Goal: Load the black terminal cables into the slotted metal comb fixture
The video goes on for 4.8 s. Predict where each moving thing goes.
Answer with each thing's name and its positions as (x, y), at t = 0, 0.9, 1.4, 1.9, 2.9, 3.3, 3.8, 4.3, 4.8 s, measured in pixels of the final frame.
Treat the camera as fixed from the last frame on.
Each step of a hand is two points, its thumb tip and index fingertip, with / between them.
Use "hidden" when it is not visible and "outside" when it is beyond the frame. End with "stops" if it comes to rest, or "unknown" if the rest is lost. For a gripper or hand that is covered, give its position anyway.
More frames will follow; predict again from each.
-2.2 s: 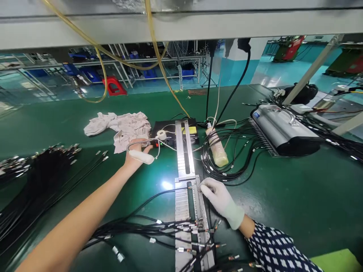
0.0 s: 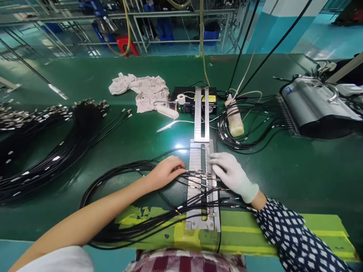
black terminal cable: (185, 172) (186, 174) (170, 169) (187, 151) (194, 146) (194, 147) (189, 149) stops
black terminal cable: hidden hidden hidden hidden hidden hidden hidden (196, 175) (193, 164)
left hand: (185, 170)/(184, 170) (186, 179)/(184, 176) (167, 170)/(166, 171) (186, 154)/(189, 153) (191, 149)/(197, 148) (189, 151)/(196, 150) (192, 170)/(195, 163) (190, 174)/(190, 175) (189, 167)/(192, 166)
right hand: (214, 166)/(210, 164) (221, 155)/(217, 157) (201, 169)/(201, 169) (218, 153)/(214, 153) (217, 152)/(213, 152) (217, 152)/(213, 152) (218, 155)/(214, 155) (205, 178)/(210, 178) (218, 157)/(216, 156)

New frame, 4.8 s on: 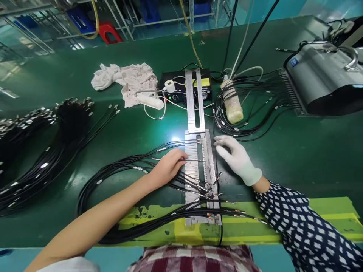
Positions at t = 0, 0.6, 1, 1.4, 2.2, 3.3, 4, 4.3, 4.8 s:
black terminal cable: (185, 159) (185, 146) (188, 145) (184, 145) stops
black terminal cable: hidden hidden hidden hidden (181, 159) (186, 147) stops
left hand: (185, 161)/(188, 160) (182, 146)/(184, 146) (184, 149)/(190, 146) (185, 164)/(189, 156) (176, 162)/(180, 157) (182, 152)/(188, 145) (183, 151)/(188, 148) (179, 154)/(188, 149) (180, 181)/(181, 182)
right hand: (216, 148)/(214, 147) (215, 146)/(213, 145) (214, 145)/(213, 146) (215, 145)/(214, 147) (215, 145)/(214, 147) (215, 146)/(213, 146) (214, 146)/(213, 146) (214, 145)/(213, 147) (218, 190)/(210, 185)

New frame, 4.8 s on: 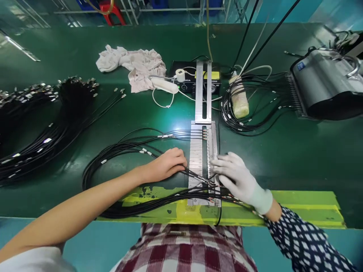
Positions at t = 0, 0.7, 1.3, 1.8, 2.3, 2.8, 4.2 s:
black terminal cable: (186, 169) (199, 151) (196, 141) (196, 135) (197, 137) (192, 138) (192, 138)
black terminal cable: hidden hidden (188, 157) (188, 157) (188, 157) (192, 158) (193, 144)
left hand: (184, 167)/(185, 168) (196, 151)/(195, 152) (191, 145)/(196, 142) (189, 141)/(196, 139) (188, 144)/(198, 140) (197, 160)/(194, 158) (188, 143)/(196, 143)
right hand: (220, 176)/(213, 172) (214, 154)/(217, 155) (224, 139)/(220, 139) (221, 138)/(218, 142) (221, 139)/(217, 142) (215, 149)/(214, 143) (220, 139)/(218, 141)

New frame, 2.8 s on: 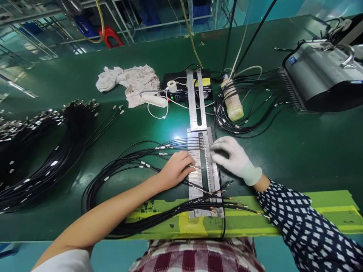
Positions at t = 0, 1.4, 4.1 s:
black terminal cable: (191, 166) (191, 152) hidden
left hand: (195, 169)/(193, 166) (185, 152)/(193, 151) (197, 171)/(201, 162)
right hand: (212, 156)/(211, 150) (216, 145)/(215, 146) (234, 157)/(232, 154)

